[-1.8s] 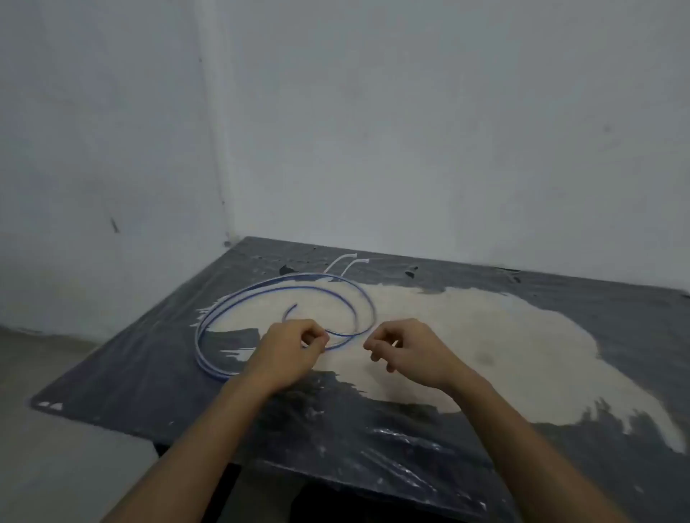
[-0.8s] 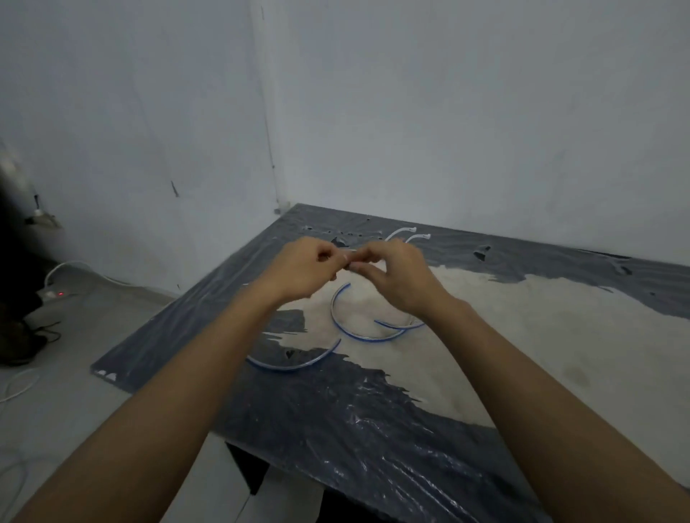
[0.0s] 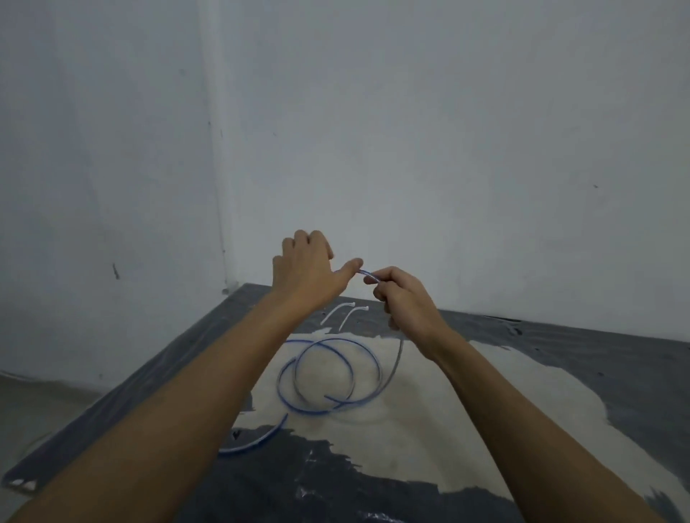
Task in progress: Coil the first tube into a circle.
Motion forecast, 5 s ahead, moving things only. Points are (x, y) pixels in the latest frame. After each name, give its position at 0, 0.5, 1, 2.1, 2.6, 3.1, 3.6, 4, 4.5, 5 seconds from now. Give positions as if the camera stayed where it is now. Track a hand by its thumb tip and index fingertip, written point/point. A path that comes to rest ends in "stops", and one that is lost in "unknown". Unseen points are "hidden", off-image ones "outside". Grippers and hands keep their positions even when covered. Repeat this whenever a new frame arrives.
clear tube with blue stripe: (361, 399) (431, 401) (462, 394) (431, 333) (428, 318) (452, 315) (441, 336) (450, 329) (449, 325) (438, 327)
left hand: (357, 257)/(329, 256) (336, 225)/(343, 241) (365, 215)/(381, 208) (418, 314)/(417, 340) (410, 292)/(402, 307) (426, 272)/(427, 292) (424, 282)/(453, 298) (433, 272)/(442, 301) (436, 271)/(448, 285) (423, 269)/(431, 291)
right hand: (384, 287)/(364, 284) (422, 280)/(424, 281) (428, 275)/(434, 285) (422, 320)/(428, 325) (457, 294)/(465, 291) (474, 270)/(476, 271) (452, 283)/(440, 280) (465, 275)/(454, 275) (468, 281)/(459, 275) (471, 280)/(462, 282)

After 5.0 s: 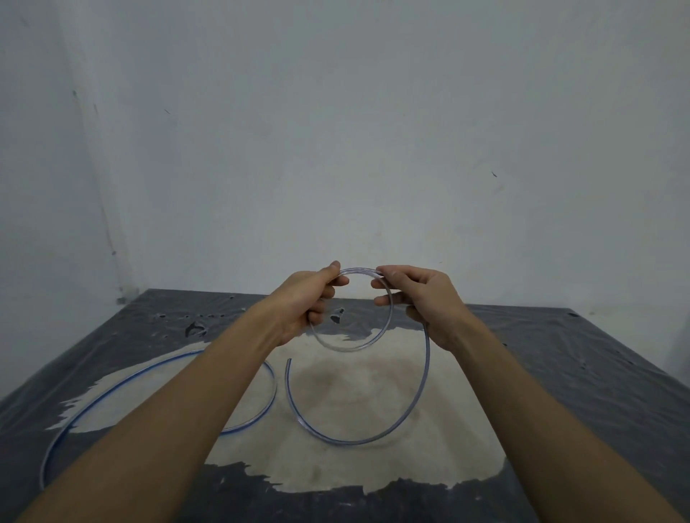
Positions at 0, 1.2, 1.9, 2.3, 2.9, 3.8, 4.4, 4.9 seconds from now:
clear tube with blue stripe: (356, 321) (332, 242) (326, 324) (340, 304) (348, 307) (366, 335) (361, 331) (354, 324)
left hand: (338, 261)/(348, 285) (269, 209)/(285, 215) (337, 256)/(345, 265) (348, 274)/(366, 292) (352, 280)/(350, 295) (363, 299)/(365, 304) (360, 286)/(359, 298) (352, 272)/(352, 293)
right hand: (386, 269)/(378, 272) (401, 296)/(406, 300) (339, 353)/(314, 354) (351, 296)/(341, 303) (369, 267)/(400, 308) (377, 283)/(364, 281) (372, 273)/(374, 275) (384, 274)/(372, 275)

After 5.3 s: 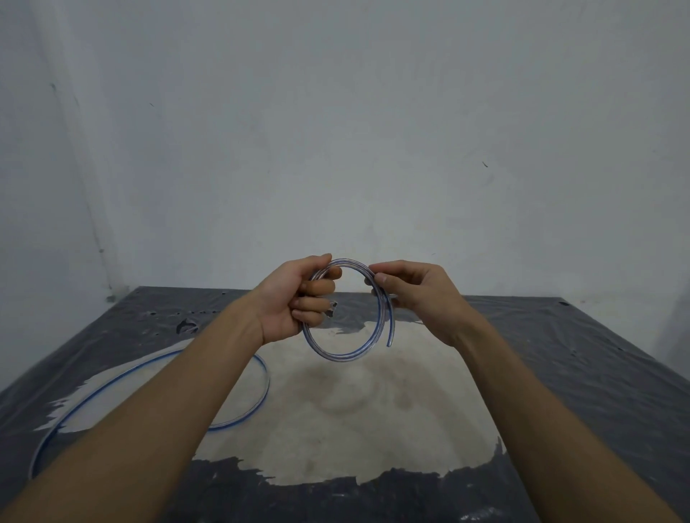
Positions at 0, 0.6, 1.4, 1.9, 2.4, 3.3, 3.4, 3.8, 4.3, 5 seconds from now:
clear tube with blue stripe: (345, 311) (352, 315) (352, 311) (343, 300) (358, 303) (346, 314) (344, 314) (349, 327) (344, 339) (297, 363)
left hand: (332, 259)/(333, 276) (338, 272)/(361, 279) (339, 258)/(355, 278) (320, 248)/(339, 262) (332, 264)/(354, 271) (333, 262)/(346, 284) (330, 261)/(344, 282) (334, 281)/(349, 298) (335, 290)/(346, 311) (279, 313)/(288, 332)
right hand: (380, 278)/(372, 272) (384, 276)/(372, 272) (389, 269)/(381, 267) (374, 279)/(366, 274) (386, 276)/(379, 270) (375, 289)/(362, 288) (375, 292)/(363, 291) (376, 301)/(365, 299) (364, 298)/(356, 289) (309, 320)/(301, 323)

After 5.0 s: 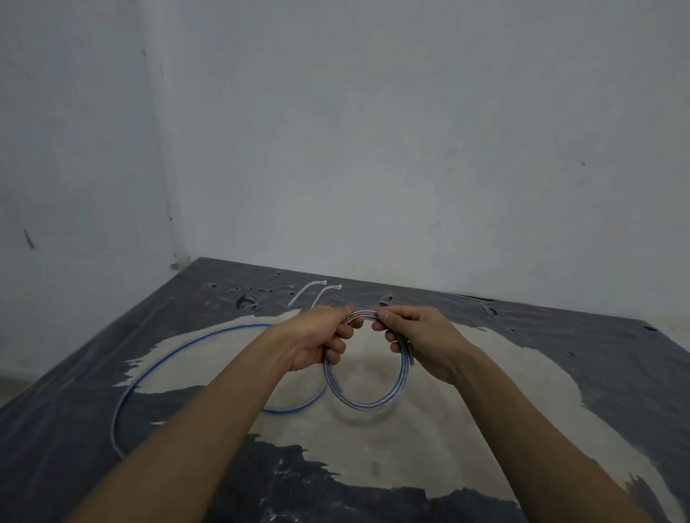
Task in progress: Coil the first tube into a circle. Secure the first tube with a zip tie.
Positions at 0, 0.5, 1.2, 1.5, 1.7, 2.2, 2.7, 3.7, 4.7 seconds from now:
clear tube with blue stripe: (367, 359) (318, 336) (307, 335) (346, 337) (369, 338) (388, 302) (386, 298) (392, 281) (391, 287)
white zip tie: (322, 291) (322, 291) (343, 288) (382, 265) (406, 275) (455, 273) (449, 277) (455, 274) (471, 281)
left hand: (351, 304)/(361, 326) (308, 293)/(312, 308) (300, 293)/(304, 307) (344, 288)/(346, 306) (376, 280)/(380, 303) (385, 248)/(390, 272) (377, 243)/(391, 265) (379, 260)/(387, 259) (377, 235)/(389, 254)
right hand: (381, 315)/(371, 317) (332, 292)/(326, 303) (343, 296)/(344, 300) (378, 278)/(368, 285) (387, 285)/(382, 296) (428, 265)/(418, 276) (419, 276)/(412, 283) (427, 273)/(418, 279) (443, 277)/(433, 285)

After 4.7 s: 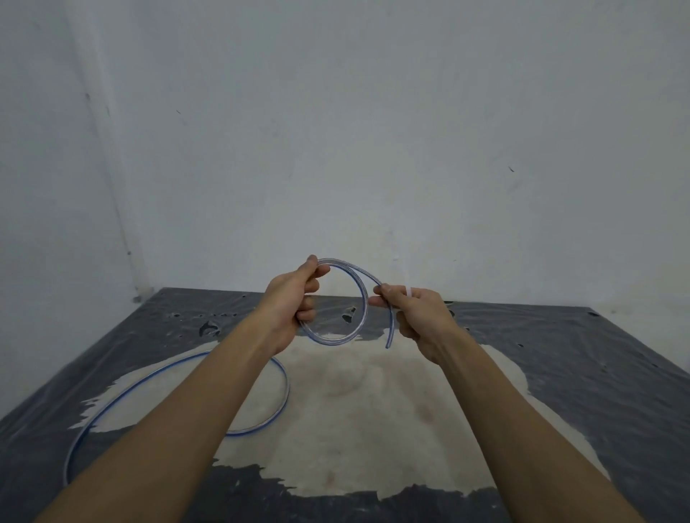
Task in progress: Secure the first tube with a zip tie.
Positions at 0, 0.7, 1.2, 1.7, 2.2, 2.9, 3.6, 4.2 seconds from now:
clear tube with blue stripe: (334, 302) (335, 332) (331, 292) (335, 290) (343, 296) (344, 297) (331, 279) (319, 272)
white zip tie: (409, 289) (397, 287) (393, 302) (394, 293) (400, 297) (398, 303) (375, 300) (381, 294)
left hand: (314, 255)/(328, 272) (347, 290)/(351, 317) (312, 252)/(323, 269) (307, 253)/(327, 265) (324, 252)/(338, 272) (318, 256)/(333, 273) (294, 252)/(315, 261) (282, 262)/(304, 265)
right hand: (383, 288)/(375, 296) (368, 292)/(365, 292) (371, 302)/(361, 308) (367, 287)/(359, 300) (368, 299)/(366, 299) (368, 299)/(364, 310) (363, 299)/(350, 312) (342, 294)/(332, 306)

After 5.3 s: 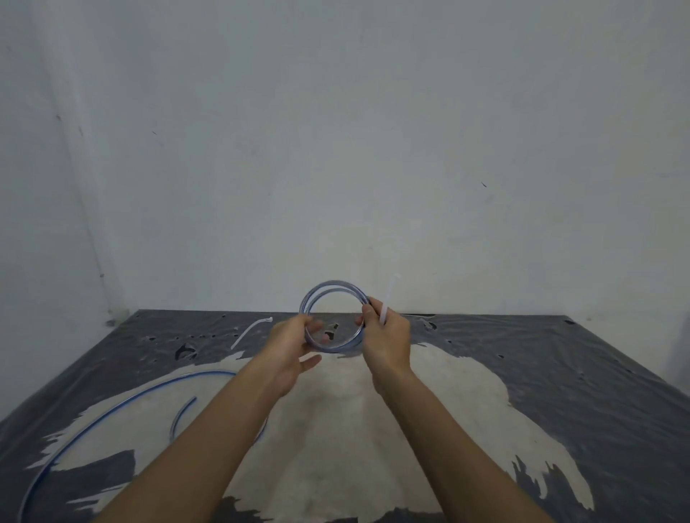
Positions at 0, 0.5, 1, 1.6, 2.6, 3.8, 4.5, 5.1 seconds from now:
clear tube with blue stripe: (335, 316) (346, 330) (338, 367) (345, 359) (346, 363) (350, 351) (356, 350) (342, 363)
white zip tie: (386, 306) (386, 307) (361, 313) (381, 315) (365, 321) (383, 329) (403, 327) (393, 320)
left hand: (314, 319)/(325, 321) (319, 297)/(334, 315) (338, 329)/(346, 327) (345, 309)/(355, 319) (331, 319)/(351, 323) (330, 318)/(342, 333) (334, 316)/(344, 330) (326, 327)/(335, 342)
right hand: (367, 305)/(358, 297) (375, 308)/(360, 313) (354, 318)/(351, 344) (358, 313)/(353, 311) (364, 333)/(361, 339) (368, 333)/(370, 349) (376, 328)/(372, 336) (393, 327)/(385, 340)

